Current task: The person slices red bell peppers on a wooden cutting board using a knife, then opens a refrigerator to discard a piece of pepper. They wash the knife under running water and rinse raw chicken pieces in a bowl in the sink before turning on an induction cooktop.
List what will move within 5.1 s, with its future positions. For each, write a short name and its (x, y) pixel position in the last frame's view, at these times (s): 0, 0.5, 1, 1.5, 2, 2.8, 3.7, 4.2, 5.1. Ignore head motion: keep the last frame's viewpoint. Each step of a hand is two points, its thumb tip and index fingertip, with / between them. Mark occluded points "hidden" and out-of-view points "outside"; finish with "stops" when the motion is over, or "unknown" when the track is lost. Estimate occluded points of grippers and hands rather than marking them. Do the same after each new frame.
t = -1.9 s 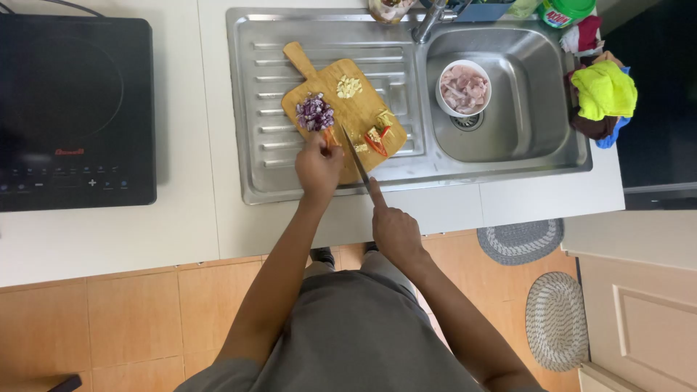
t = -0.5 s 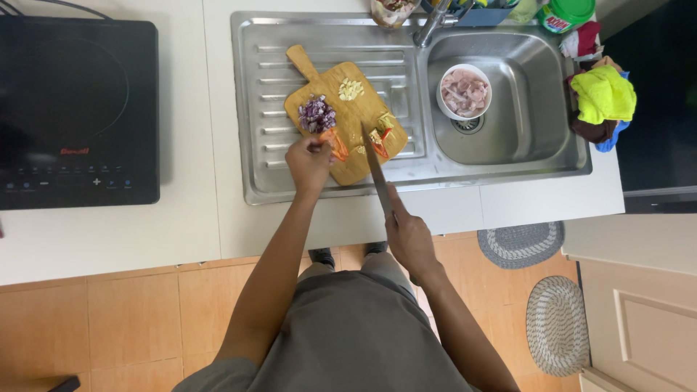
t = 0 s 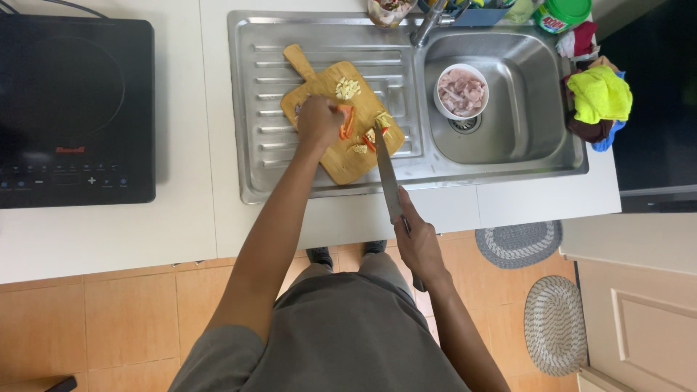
steel chef's knife: (393, 205) (411, 205) (411, 198) (359, 201) (365, 202) (368, 195) stops
red bell pepper half: (371, 139) (378, 145) (373, 143) (336, 160) (334, 148) (339, 146) (340, 147) (345, 149) (343, 152)
left hand: (341, 113)/(336, 111) (372, 146)/(360, 146) (367, 141)/(359, 142) (333, 148)/(325, 149) (336, 149)/(330, 153) (343, 149)/(333, 145) (344, 150)/(336, 149) (346, 153)/(341, 150) (353, 154)/(338, 150)
right hand: (398, 219)/(403, 186) (414, 219)/(422, 189) (413, 215)/(423, 184) (369, 225)/(369, 189) (374, 221)/(377, 187) stops

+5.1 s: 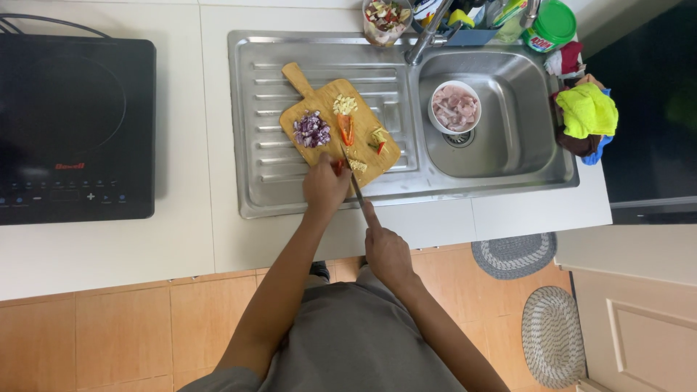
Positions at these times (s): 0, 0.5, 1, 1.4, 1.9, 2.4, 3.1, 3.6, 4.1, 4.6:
steel chef's knife: (364, 205) (365, 206) (360, 214) (364, 211) (367, 223) (365, 228) (393, 224) (395, 219) (384, 222) (413, 160)
red bell pepper half: (338, 167) (335, 164) (334, 162) (331, 160) (332, 161) (334, 161) (317, 159) (323, 148) (319, 141) (319, 141)
clump of pepper seeds and pith: (356, 164) (356, 164) (356, 164) (356, 164) (356, 164) (356, 164) (356, 164) (356, 164) (348, 164) (383, 82)
left hand: (347, 168)/(333, 163) (338, 162)/(333, 167) (335, 163)/(332, 168) (334, 162)/(330, 166) (335, 160)/(331, 168) (330, 160)/(330, 168) (318, 155)/(313, 155) (339, 174)/(332, 157) (346, 169)/(345, 154) (380, 98)/(380, 81)
right hand: (370, 234)/(372, 199) (369, 233)/(373, 198) (367, 237)/(368, 203) (370, 238)/(373, 203) (374, 243)/(375, 211) (372, 249)/(372, 215) (396, 244)/(399, 212) (397, 230)/(400, 201) (389, 225)/(387, 201) (417, 162)/(416, 138)

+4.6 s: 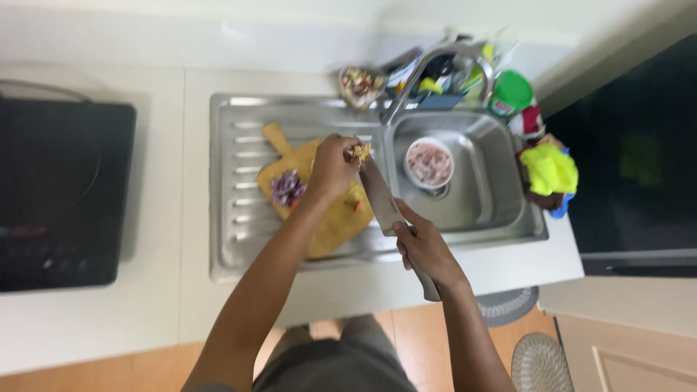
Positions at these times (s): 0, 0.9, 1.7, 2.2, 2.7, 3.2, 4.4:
steel chef's knife: (391, 221) (381, 209) (434, 196) (412, 155) (390, 257) (392, 271) (343, 282)
clump of pepper seeds and pith: (359, 152) (360, 76) stops
left hand: (359, 160)/(358, 144) (376, 156)/(367, 156) (391, 92)/(371, 73) (361, 88)/(319, 74) (323, 231)/(313, 220) (322, 229)/(311, 215) (318, 227)/(319, 222)
right hand: (394, 224)/(393, 199) (387, 219)/(389, 194) (428, 220)/(436, 192) (414, 184)/(409, 160) (404, 272)/(398, 248) (391, 280)/(380, 255) (349, 291)/(350, 270)

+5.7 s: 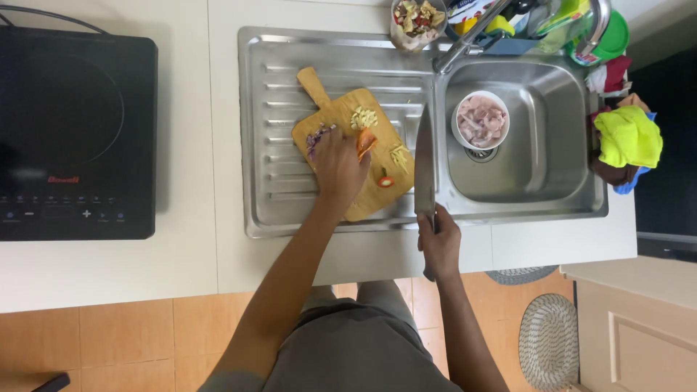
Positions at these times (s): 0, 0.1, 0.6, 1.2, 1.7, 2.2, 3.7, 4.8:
steel chef's knife: (425, 196) (425, 208) (416, 173) (393, 200) (394, 216) (385, 248) (378, 248) (374, 223)
red bell pepper half: (365, 143) (369, 139) (397, 203) (391, 234) (374, 233) (357, 200) (358, 193) (357, 194)
left hand: (368, 153)/(356, 142) (368, 142)/(360, 142) (389, 206)/(386, 201) (376, 216)/(379, 199) (372, 221)/(369, 218) (357, 189)/(350, 182) stops
right hand: (420, 214)/(421, 205) (420, 227)/(422, 216) (397, 210)/(400, 205) (392, 230)/(389, 218) (386, 228)/(381, 222) (388, 265)/(395, 248) (385, 282)/(387, 265) (377, 245)/(384, 231)

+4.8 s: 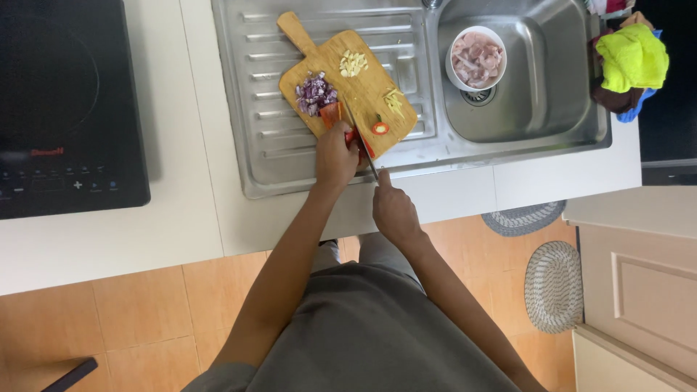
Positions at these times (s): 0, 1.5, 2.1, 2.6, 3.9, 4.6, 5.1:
steel chef's knife: (374, 171) (447, 175) (455, 192) (457, 166) (447, 175) (453, 150) (442, 98)
red bell pepper half: (353, 139) hidden hidden (350, 127) (350, 127) (358, 153) (405, 137)
thin red pepper strip: (368, 149) hidden outside outside stops
left hand: (355, 140)/(349, 133) (373, 130)/(373, 126) outside (346, 104)/(344, 96) (397, 38)/(392, 13) (369, 151)/(356, 149) (404, 141)/(399, 134)
right hand: (379, 193)/(385, 178) (445, 192)/(451, 189) (456, 201)/(456, 196) (448, 180)/(453, 178) (441, 186)/(441, 184) (456, 171)/(452, 168) (431, 140)/(429, 123)

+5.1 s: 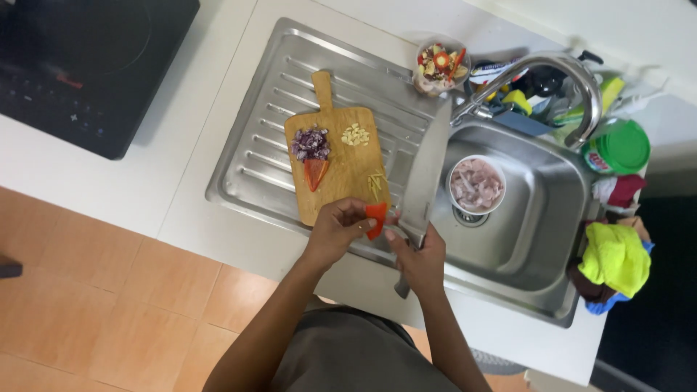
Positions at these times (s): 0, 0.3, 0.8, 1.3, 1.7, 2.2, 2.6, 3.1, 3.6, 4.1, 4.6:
steel chef's knife: (419, 203) (394, 183) (384, 213) (407, 208) (394, 218) (340, 230) (274, 222) (286, 216) (299, 218) (288, 224) (328, 195)
red bell pepper half: (376, 219) (353, 205) (340, 187) (340, 187) (340, 187) (336, 182) (333, 177) stops
left hand: (371, 222)/(370, 213) (344, 209)/(344, 198) (326, 200)/(323, 193) (348, 222)/(342, 208) (366, 234)/(355, 220) (339, 222)/(342, 223) (271, 209)/(277, 214) (283, 203)/(283, 215) (296, 203)/(290, 216) (288, 204)/(290, 209) (325, 181)/(331, 181)
right hand: (392, 234)/(400, 218) (362, 212)/(374, 194) (361, 230)/(369, 223) (380, 228)/(395, 223) (367, 245)/(375, 234) (339, 256)/(341, 242) (326, 206)/(324, 190) (315, 210)/(315, 186) (329, 234)/(323, 222) (440, 106)/(437, 101) (367, 187)/(375, 171)

